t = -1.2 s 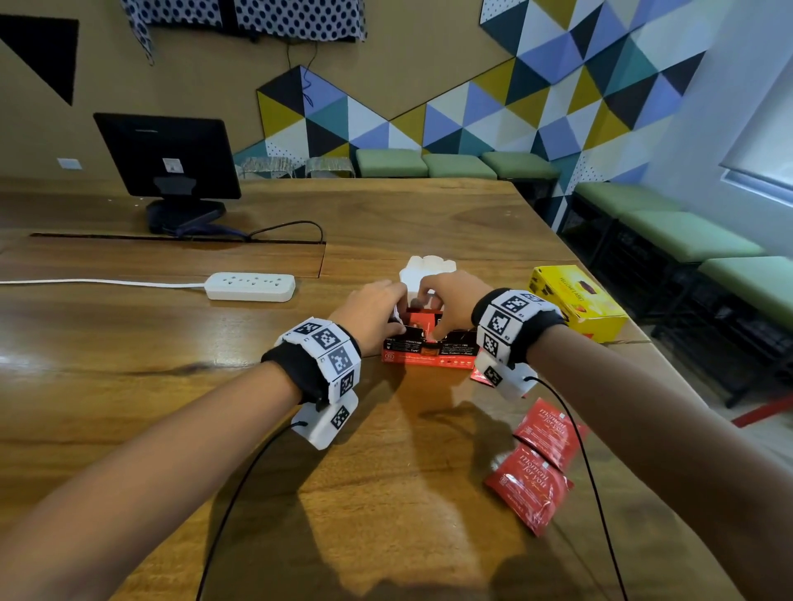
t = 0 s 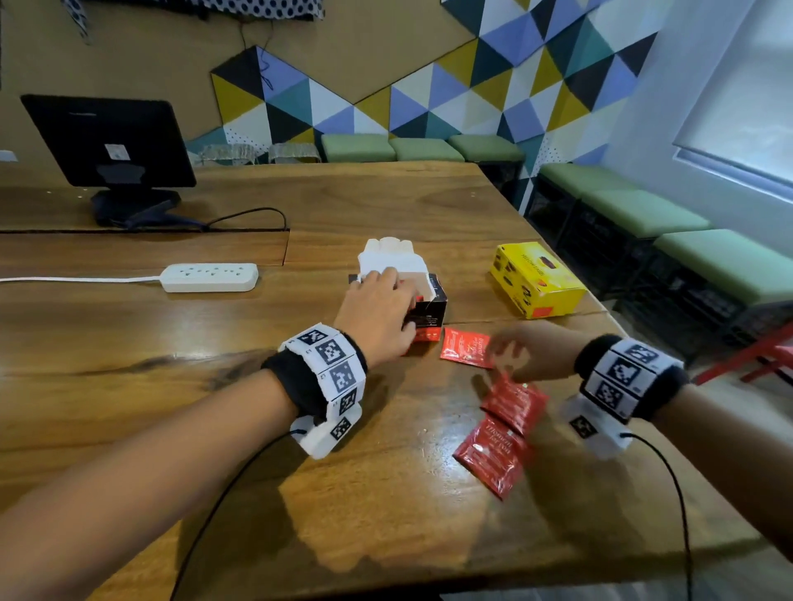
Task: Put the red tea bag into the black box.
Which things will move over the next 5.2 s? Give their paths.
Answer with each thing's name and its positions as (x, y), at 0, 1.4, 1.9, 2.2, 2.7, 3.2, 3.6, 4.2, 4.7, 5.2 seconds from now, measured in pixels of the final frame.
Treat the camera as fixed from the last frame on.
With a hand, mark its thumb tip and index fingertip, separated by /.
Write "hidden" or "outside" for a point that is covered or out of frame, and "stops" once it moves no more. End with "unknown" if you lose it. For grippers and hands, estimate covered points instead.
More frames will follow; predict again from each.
red tea bags: (502, 419) (454, 370) (426, 364) (406, 354) (411, 327) (393, 280) hidden hidden hidden hidden
black and red tea box: (411, 310) (411, 310) (411, 310) (411, 310) (411, 310) (411, 310) (377, 308) (374, 329) (370, 338) (371, 338)
left hand: (416, 316)/(409, 299) (439, 381)/(459, 346) (426, 375)/(428, 313) (397, 371)/(393, 340) (400, 342)/(398, 302) (360, 311)/(369, 296) (360, 310)/(369, 296) (346, 339)/(357, 325) (355, 364)/(355, 280) (356, 355)/(366, 295)
right hand: (506, 374)/(482, 355) (467, 365)/(463, 345) (428, 364)/(413, 335) (418, 358)/(393, 334) (415, 326)/(407, 314) (403, 280)/(404, 271) (393, 316)/(404, 308) (411, 280)/(408, 260) (402, 332)/(385, 312) (392, 338)/(379, 310)

